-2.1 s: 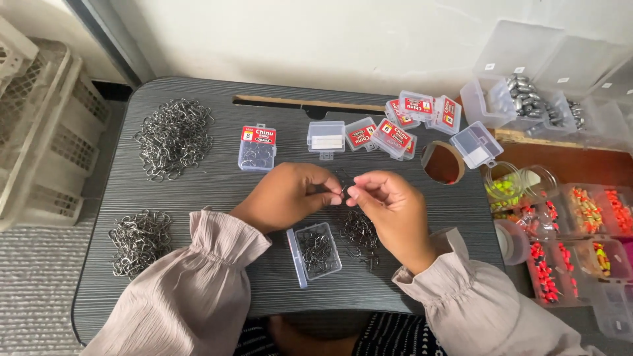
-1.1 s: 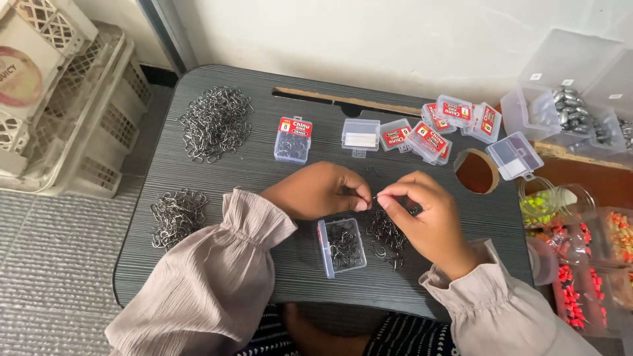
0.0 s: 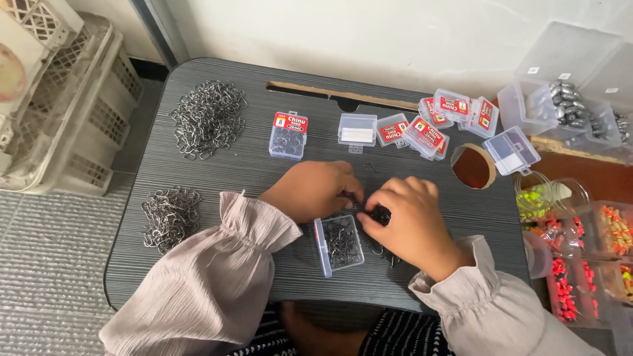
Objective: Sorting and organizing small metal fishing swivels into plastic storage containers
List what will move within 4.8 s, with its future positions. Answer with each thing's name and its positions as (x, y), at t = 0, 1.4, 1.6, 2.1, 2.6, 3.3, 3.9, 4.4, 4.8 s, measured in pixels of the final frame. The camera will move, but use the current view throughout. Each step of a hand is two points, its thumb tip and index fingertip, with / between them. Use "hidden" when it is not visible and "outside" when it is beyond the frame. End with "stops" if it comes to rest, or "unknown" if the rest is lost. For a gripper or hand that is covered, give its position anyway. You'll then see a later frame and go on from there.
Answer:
small metal fishing hook: hidden hidden hidden (388, 196) (382, 195) (373, 196) hidden hidden hidden
left hand: (347, 207)/(349, 201) (345, 193)/(347, 190) (345, 194)/(346, 191) (360, 199)/(364, 194) (366, 208)/(369, 207) (364, 205)/(364, 208) (360, 194)/(361, 198) (357, 193)/(358, 198) (352, 197)/(360, 197)
right hand: (365, 219)/(371, 211) (365, 231)/(365, 228) (383, 223)/(379, 219) (394, 197)/(390, 196) (387, 186)/(381, 185) (377, 203)/(376, 194) (384, 206)/(381, 203) (381, 233)/(379, 229) (371, 243)/(377, 243)

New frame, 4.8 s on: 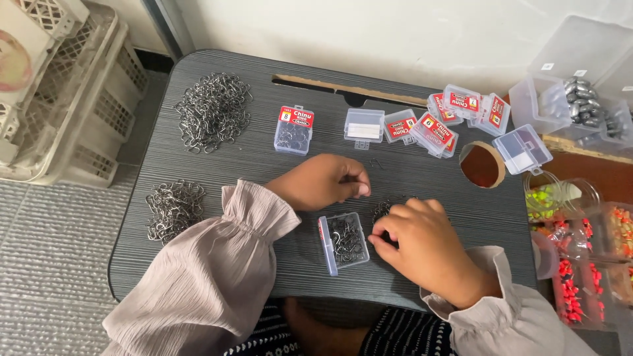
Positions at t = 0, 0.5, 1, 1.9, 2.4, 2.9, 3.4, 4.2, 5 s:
small metal fishing hook: hidden (387, 208) (384, 194) (377, 192) (376, 195) hidden hidden hidden hidden
left hand: (356, 193)/(364, 193) (363, 194)/(366, 196) (370, 206)/(375, 201) (365, 198)/(371, 200) (367, 205)/(369, 205) (362, 199)/(369, 190) (357, 197)/(370, 189) (367, 201)/(368, 196) (361, 196)/(363, 193)
right hand: (374, 241)/(381, 240) (393, 208)/(390, 211) (391, 182)/(387, 186) (371, 215)/(371, 216) (384, 199)/(382, 191) (380, 226)/(376, 224) (411, 266)/(401, 255) (384, 207)/(384, 201) (364, 224)/(363, 220)

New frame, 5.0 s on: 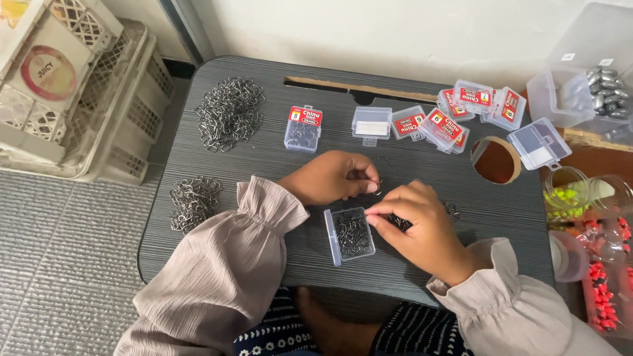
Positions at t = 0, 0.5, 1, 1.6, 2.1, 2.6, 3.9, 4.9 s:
left hand: (371, 190)/(373, 187) (372, 195)/(374, 193) (371, 188)/(372, 189) (370, 184)/(370, 185) (370, 184)/(372, 185) (370, 184)/(372, 187) (365, 175)/(368, 180) (365, 174)/(368, 179)
right hand: (372, 216)/(370, 212) (382, 202)/(380, 183) (391, 198)/(385, 194) (401, 191)/(391, 184) (405, 220)/(402, 209) (411, 208)/(410, 206) (390, 189)/(387, 188) (417, 191)/(418, 190)

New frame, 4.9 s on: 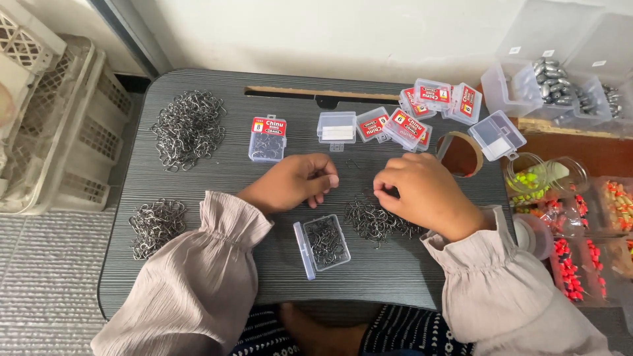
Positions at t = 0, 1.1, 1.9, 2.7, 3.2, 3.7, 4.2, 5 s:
right hand: (381, 192)/(382, 191) (380, 194)/(373, 188) (352, 218)/(349, 213) (395, 191)/(392, 187) (386, 192)/(383, 188) (347, 221)/(344, 217) (411, 191)/(406, 188) (392, 202)/(385, 197)

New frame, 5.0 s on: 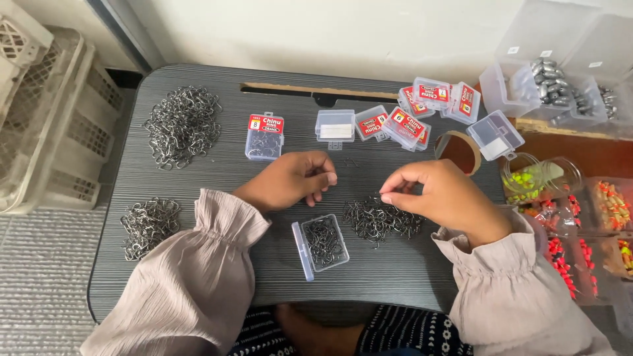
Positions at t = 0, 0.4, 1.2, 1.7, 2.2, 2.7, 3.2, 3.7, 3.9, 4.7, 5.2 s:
small tangle of metal fishing hooks: hidden hidden hidden hidden hidden hidden (346, 190) (335, 188) (334, 192) (338, 192) (343, 181)
left hand: (328, 178)/(332, 182) (327, 178)/(330, 181) (336, 206)/(341, 197) (331, 198)/(334, 195) (331, 196)/(334, 195) (331, 195)/(335, 193) (335, 202)/(344, 191) (335, 197)/(339, 199) (332, 192)/(335, 197) (331, 196)/(335, 200) (330, 183)/(334, 184)
right hand: (392, 202)/(385, 196) (380, 202)/(371, 196) (360, 199)/(354, 193) (351, 222)/(344, 218) (361, 213)/(358, 209) (366, 206)/(366, 204) (358, 186)/(354, 183) (348, 185)/(344, 182) (347, 200)/(340, 197) (346, 193)/(342, 186) (358, 184)/(355, 181)

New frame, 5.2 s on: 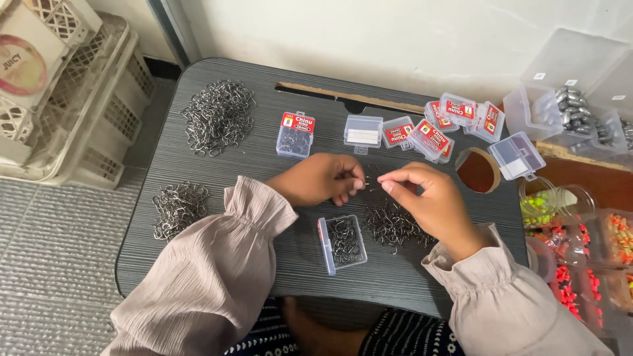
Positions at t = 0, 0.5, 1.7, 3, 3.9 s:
small tangle of metal fishing hooks: (370, 183) (365, 181) (364, 209) hidden hidden
small metal fishing hook: hidden hidden hidden (411, 207) (367, 193)
left hand: (356, 184)/(359, 185) (357, 184)/(361, 186) (356, 186)/(361, 187) (356, 186)/(362, 186) (359, 207)/(363, 192)
right hand: (385, 187)/(382, 184) (365, 222)/(358, 216) (376, 210)/(372, 202) (421, 214)/(423, 210) (374, 195)/(374, 186)

